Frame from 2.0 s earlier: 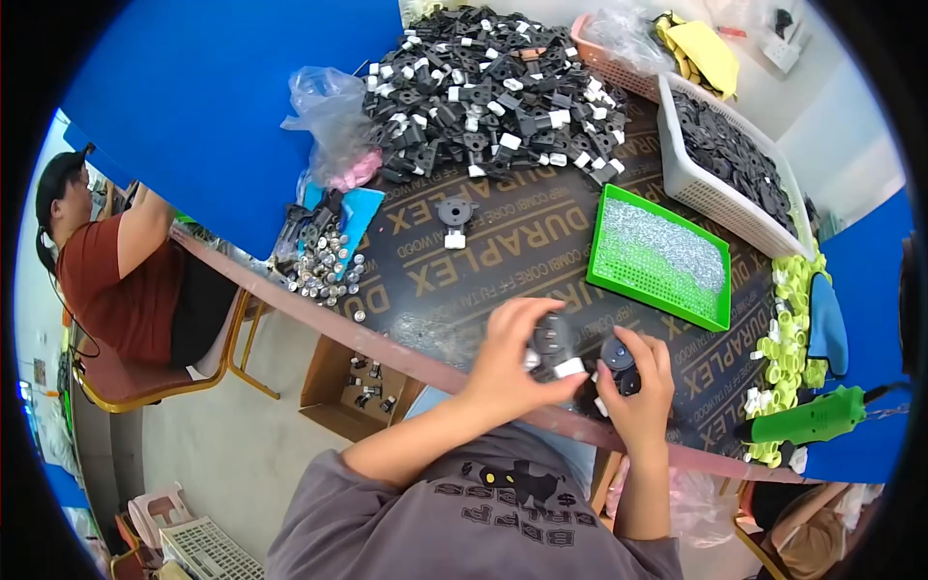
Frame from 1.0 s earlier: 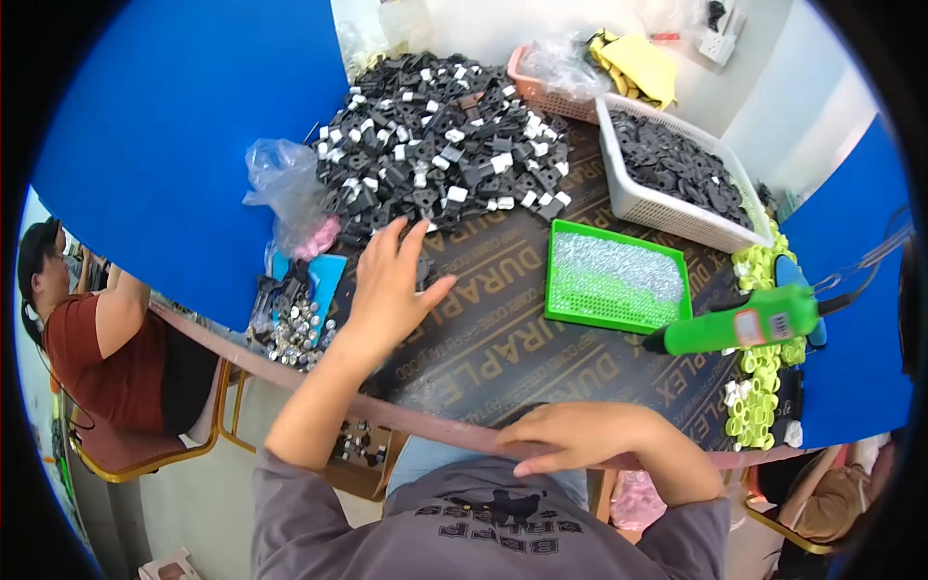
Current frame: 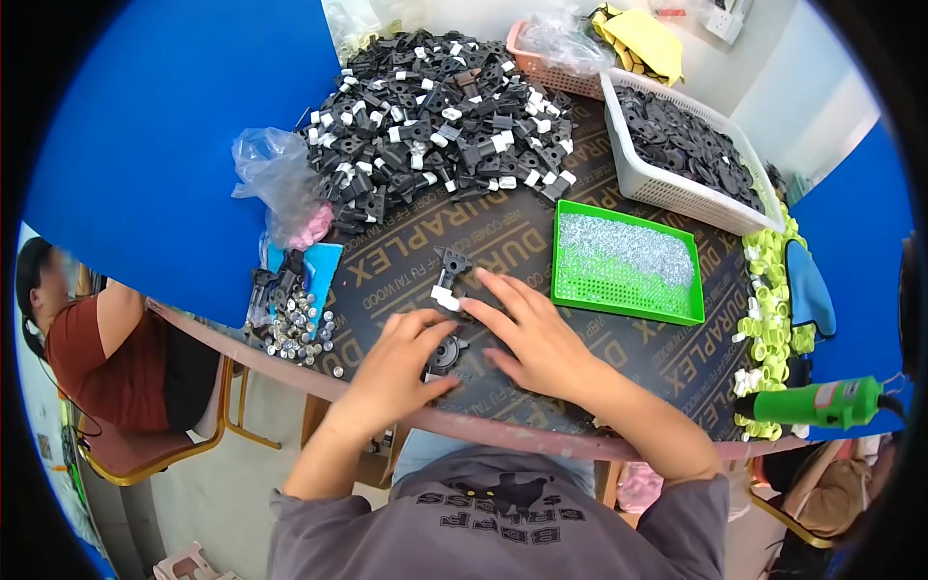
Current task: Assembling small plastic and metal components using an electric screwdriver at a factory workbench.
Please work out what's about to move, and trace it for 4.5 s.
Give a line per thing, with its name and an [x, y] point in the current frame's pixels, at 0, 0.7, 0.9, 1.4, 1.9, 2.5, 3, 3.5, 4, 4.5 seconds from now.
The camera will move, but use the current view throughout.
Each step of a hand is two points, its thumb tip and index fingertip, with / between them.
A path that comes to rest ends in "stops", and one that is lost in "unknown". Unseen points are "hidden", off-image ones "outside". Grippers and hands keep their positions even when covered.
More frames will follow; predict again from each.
black round plastic cover: [445, 351] [368, 321] [375, 320] stops
black bracket with white tip: [439, 364] [520, 376] [520, 376] [520, 376] [520, 376] [520, 376] [520, 376] [520, 376] [512, 382] [577, 371]
black bracket with white tip: [450, 278] [453, 321] [478, 333] [601, 375] [632, 372] [637, 376] [641, 380] [636, 377] [636, 377] [625, 378]
black bracket with white tip: hidden [439, 270] [439, 270] [439, 270] [505, 342] stops
black bracket with white tip: hidden hidden hidden hidden hidden hidden [459, 313] [472, 300] stops
black bracket with white tip: hidden hidden hidden hidden hidden hidden [444, 247] [417, 275] [434, 372] hidden
left hand: [451, 383]/[453, 326] [388, 325]/[374, 303] [394, 325]/[378, 301] [505, 361]/[500, 304] [500, 355]/[504, 296] [492, 221]/[491, 185] [442, 292]/[456, 261] [446, 263]/[448, 246] [453, 376]/[441, 341] [489, 343]/[478, 309]
right hand: [497, 348]/[468, 304] [463, 348]/[458, 312] [489, 361]/[480, 326] [624, 379]/[612, 370] [621, 374]/[638, 348] [621, 369]/[634, 352] [642, 368]/[656, 345] [711, 404]/[722, 390] [495, 407]/[499, 377] [605, 396]/[610, 365]

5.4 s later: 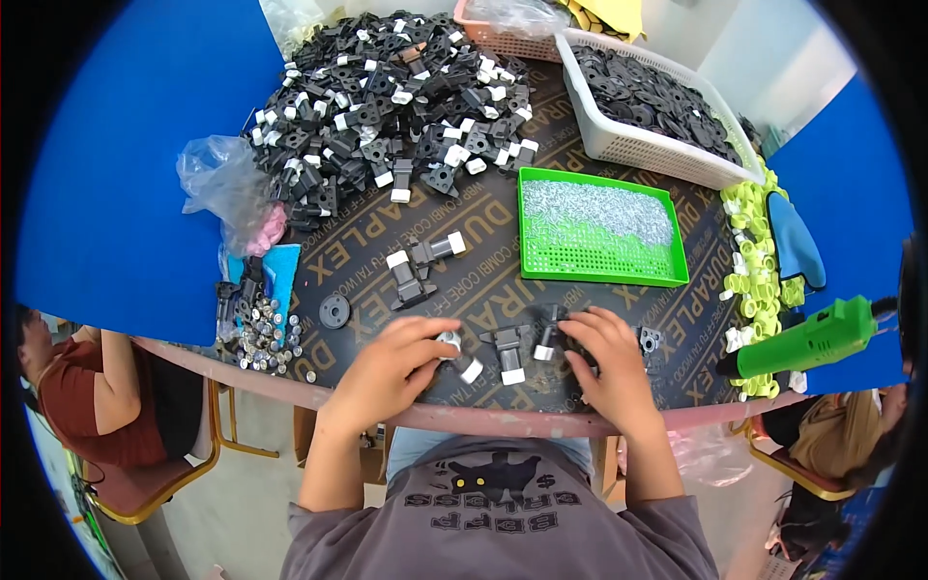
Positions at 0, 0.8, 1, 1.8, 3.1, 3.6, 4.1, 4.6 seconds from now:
black bracket with white tip: [548, 333] [584, 326] stops
black bracket with white tip: [458, 357] [456, 363] [456, 363] [465, 355] [506, 338] stops
black bracket with white tip: [435, 249] [419, 283] [411, 346] [427, 340] [459, 353] stops
black bracket with white tip: [406, 280] [406, 280] [406, 280] [406, 280] [415, 275] [462, 282] stops
black bracket with white tip: hidden [602, 350] [599, 345] [597, 339] [620, 340] stops
black bracket with white tip: hidden hidden hidden hidden hidden hidden [452, 177] [492, 242]
left hand: [432, 362]/[451, 349] [408, 281]/[419, 257] [400, 371]/[408, 370] [451, 387]/[444, 352] [395, 313]/[420, 271] [454, 264]/[451, 247] [444, 196]/[433, 171] [393, 276]/[427, 269]
right hand: [573, 357]/[566, 325] [594, 358]/[605, 332] [515, 390]/[532, 346] [580, 349]/[591, 358] [648, 340]/[648, 308] [651, 345]/[649, 315] [639, 344]/[641, 316] [647, 342]/[654, 309]

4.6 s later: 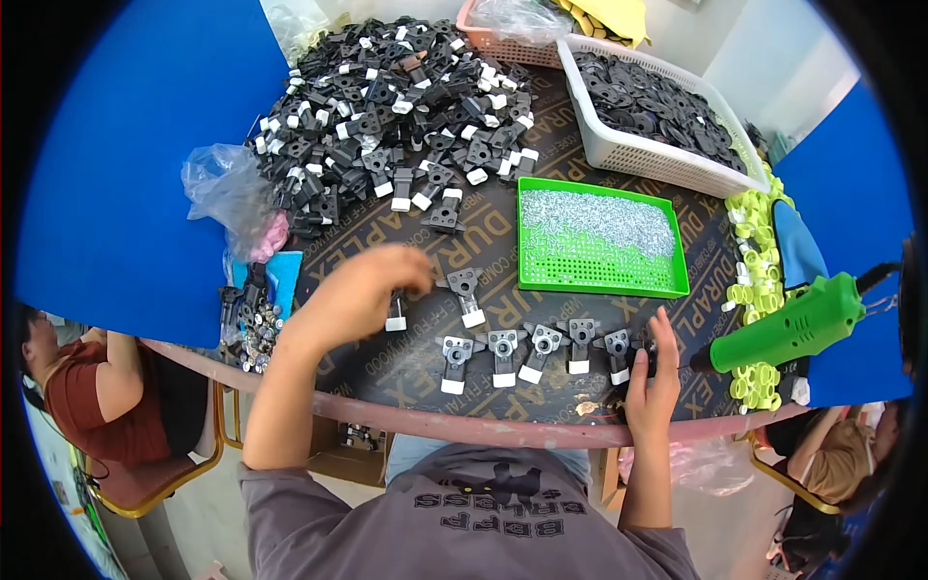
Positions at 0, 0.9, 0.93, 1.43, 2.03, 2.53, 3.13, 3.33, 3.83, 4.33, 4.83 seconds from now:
black bracket with white tip: [539, 351] [539, 351] [539, 351] [529, 315] [532, 327] stops
black bracket with white tip: [618, 355] [618, 355] [618, 355] [618, 355] [618, 355] [621, 357] [621, 369] [620, 373] [620, 385] stops
black bracket with white tip: [489, 252] [582, 436] [586, 417] [604, 389] [588, 385] [551, 388] [551, 395] stops
handful of small metal inserts: hidden hidden hidden hidden hidden hidden hidden hidden [271, 336] [278, 312] [268, 311]
left hand: [391, 285]/[425, 279] [548, 429]/[580, 407] [548, 419]/[582, 388] [549, 376]/[565, 332] [569, 430]/[598, 393] [546, 423]/[553, 399] [462, 321]/[461, 293] [436, 312]/[435, 297] [286, 341]/[270, 324] [275, 321]/[271, 316] [256, 319]/[259, 308]
right hand: [645, 354]/[653, 321] [562, 442]/[575, 432] [576, 434]/[590, 424] [575, 413]/[593, 391] [653, 371]/[660, 355] [612, 376]/[625, 368] [591, 356]/[600, 355] [570, 336]/[574, 315] [563, 333]/[555, 321] [561, 333]/[555, 317] [555, 334]/[553, 319]

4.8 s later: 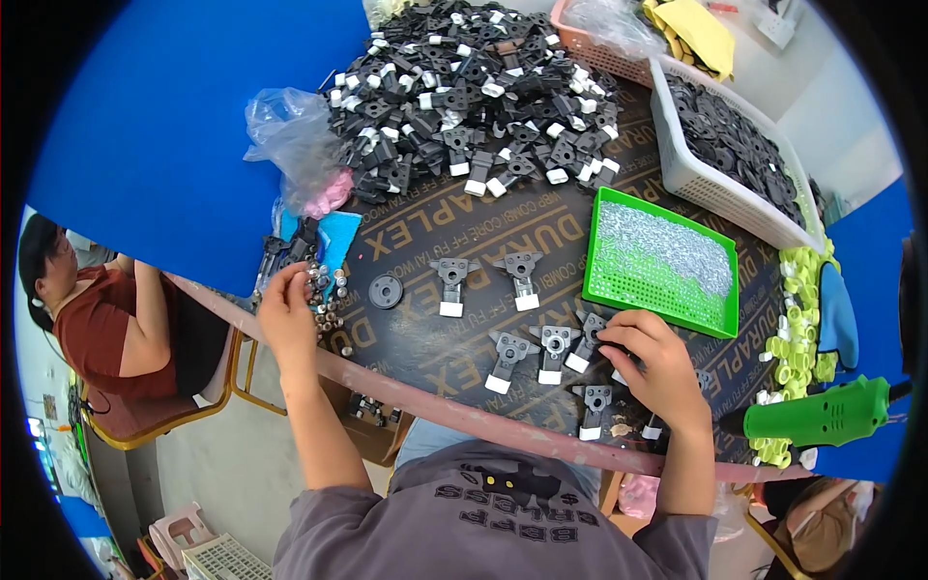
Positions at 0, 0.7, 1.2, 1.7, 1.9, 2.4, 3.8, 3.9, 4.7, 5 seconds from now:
handful of small metal inserts: [312, 271] [525, 344] [528, 350] [473, 328] [476, 328] [494, 343] [449, 346] [448, 346] [478, 372] [489, 400]
left hand: [297, 277]/[302, 267] [504, 334]/[525, 332] [512, 349]/[527, 332] [458, 319]/[478, 305] [460, 324]/[480, 308] [478, 340]/[488, 332] [432, 339]/[448, 330] [431, 339]/[448, 331] [462, 358]/[479, 361] [475, 394]/[493, 387]
right hand: [607, 352]/[609, 336] [560, 362]/[562, 340] [539, 358]/[546, 346] [522, 268]/[524, 260] [529, 264]/[529, 252] [509, 356]/[503, 338] [468, 273]/[479, 267] [467, 271]/[479, 266] [496, 383]/[485, 369] [500, 407]/[506, 399]

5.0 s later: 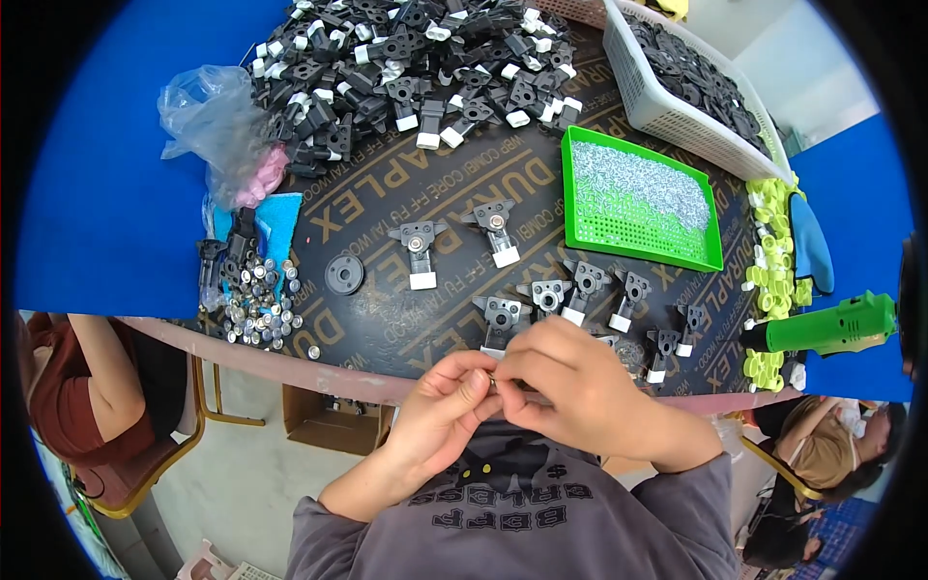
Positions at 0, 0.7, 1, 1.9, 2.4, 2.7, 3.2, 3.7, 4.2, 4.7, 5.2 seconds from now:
handful of small metal inserts: [490, 378] [495, 377] [495, 377] [497, 379] hidden hidden hidden [495, 376] [523, 377] [546, 386] [543, 385]
left hand: [470, 373]/[488, 361] [477, 374]/[487, 364] [487, 363]/[496, 347] [486, 348]/[515, 321] [462, 375]/[475, 377] [460, 376]/[472, 381] [460, 382]/[475, 381] [483, 372]/[499, 364] [543, 381]/[554, 362] [562, 392]/[575, 378] [567, 394]/[577, 373]
right hand: [505, 384]/[512, 374] [523, 362]/[532, 351] [553, 333]/[557, 329] [559, 346]/[560, 337] [578, 289]/[594, 279] [502, 352]/[496, 331] [503, 339]/[504, 326] [520, 348]/[517, 323] [567, 390]/[571, 360] [582, 405]/[592, 375] [583, 404]/[590, 375]

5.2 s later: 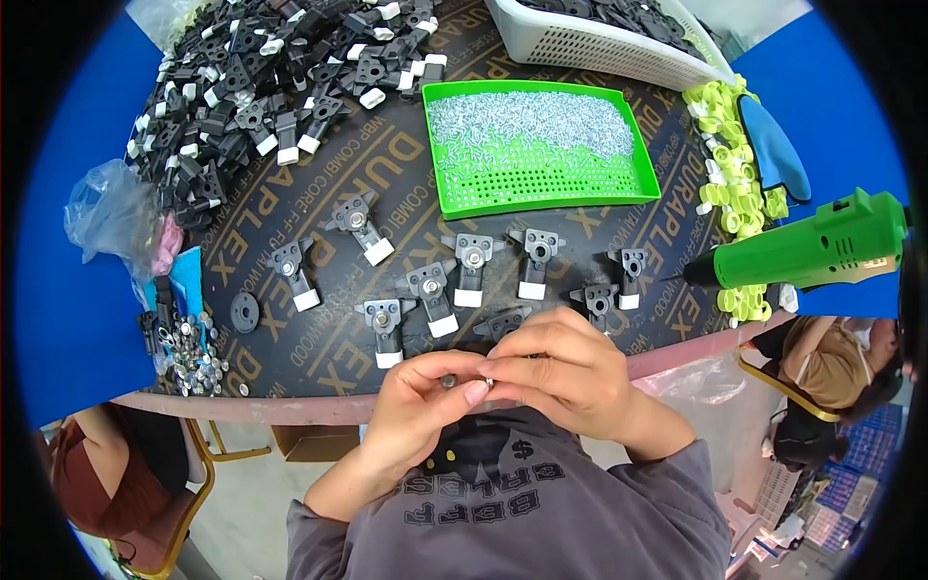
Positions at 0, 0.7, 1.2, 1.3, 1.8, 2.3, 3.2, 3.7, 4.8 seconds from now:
handful of small metal inserts: [448, 381] [453, 378] [451, 380] [450, 380] [484, 378] [500, 388] [486, 401] [556, 364] hidden
small round metal insert: [489, 381] [496, 381] [492, 381] [492, 382] [505, 365] [539, 252] stops
left hand: [478, 386]/[488, 360] [483, 386]/[491, 358] [483, 387]/[491, 361] [483, 389]/[490, 362] [478, 385]/[494, 361] [491, 391]/[513, 376] [402, 350]/[511, 336] [507, 386]/[522, 346] [209, 332]/[205, 335]

